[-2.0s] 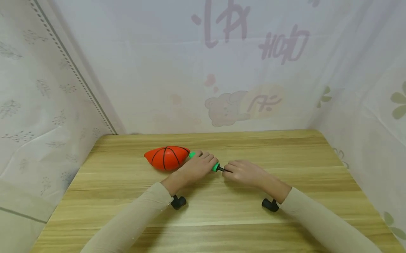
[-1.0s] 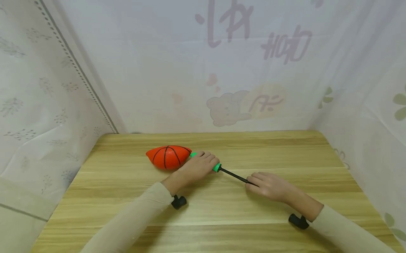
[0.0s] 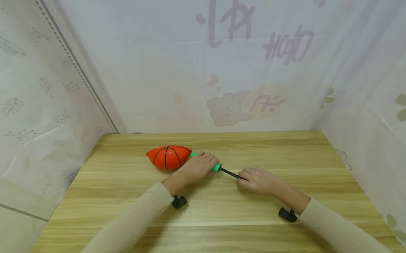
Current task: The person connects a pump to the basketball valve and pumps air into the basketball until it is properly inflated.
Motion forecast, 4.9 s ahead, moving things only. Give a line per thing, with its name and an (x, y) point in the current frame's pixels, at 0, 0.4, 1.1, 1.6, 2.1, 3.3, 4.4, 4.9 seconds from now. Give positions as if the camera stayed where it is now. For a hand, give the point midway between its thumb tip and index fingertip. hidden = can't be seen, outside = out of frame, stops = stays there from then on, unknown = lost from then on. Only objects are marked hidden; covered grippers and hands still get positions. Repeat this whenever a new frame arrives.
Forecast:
right hand: (234, 181) (247, 187) (223, 178) (243, 185) (237, 182) (245, 185) (223, 175) (242, 185)

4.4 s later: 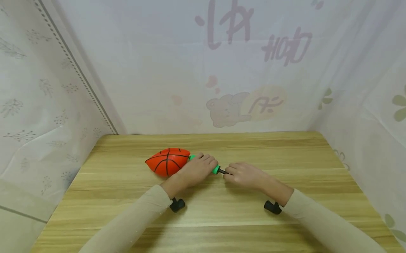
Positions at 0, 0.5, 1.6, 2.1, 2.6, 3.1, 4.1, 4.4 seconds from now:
right hand: (222, 176) (241, 186) (220, 178) (241, 187) (234, 184) (220, 178) (236, 185) (223, 180)

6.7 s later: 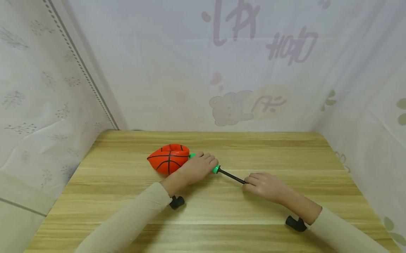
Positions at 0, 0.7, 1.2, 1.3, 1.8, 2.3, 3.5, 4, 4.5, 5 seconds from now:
right hand: (241, 188) (230, 182) (228, 182) (233, 183) (244, 187) (223, 179) (241, 186) (222, 178) (239, 185) (239, 185)

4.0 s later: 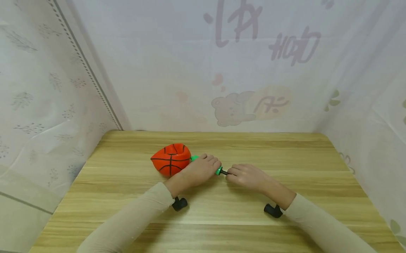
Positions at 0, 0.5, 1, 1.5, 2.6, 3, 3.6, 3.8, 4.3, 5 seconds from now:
right hand: (224, 178) (241, 185) (241, 185) (224, 179) (231, 181) (222, 177) (245, 185) (242, 184) (224, 176) (246, 183)

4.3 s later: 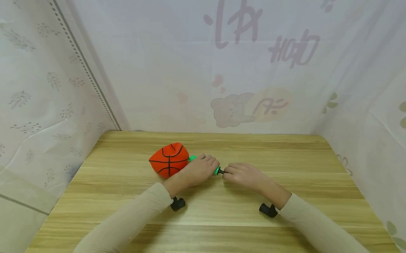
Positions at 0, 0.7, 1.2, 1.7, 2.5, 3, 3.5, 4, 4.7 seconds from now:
right hand: (222, 177) (245, 185) (229, 179) (223, 178) (236, 185) (221, 178) (241, 188) (236, 186) (222, 180)

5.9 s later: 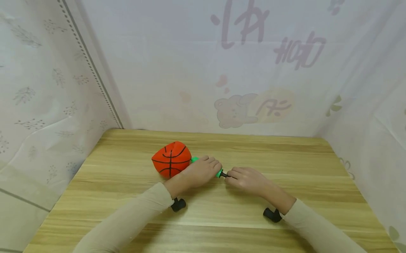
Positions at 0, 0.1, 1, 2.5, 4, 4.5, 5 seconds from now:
right hand: (224, 180) (225, 181) (240, 188) (238, 186) (233, 184) (225, 181) (244, 191)

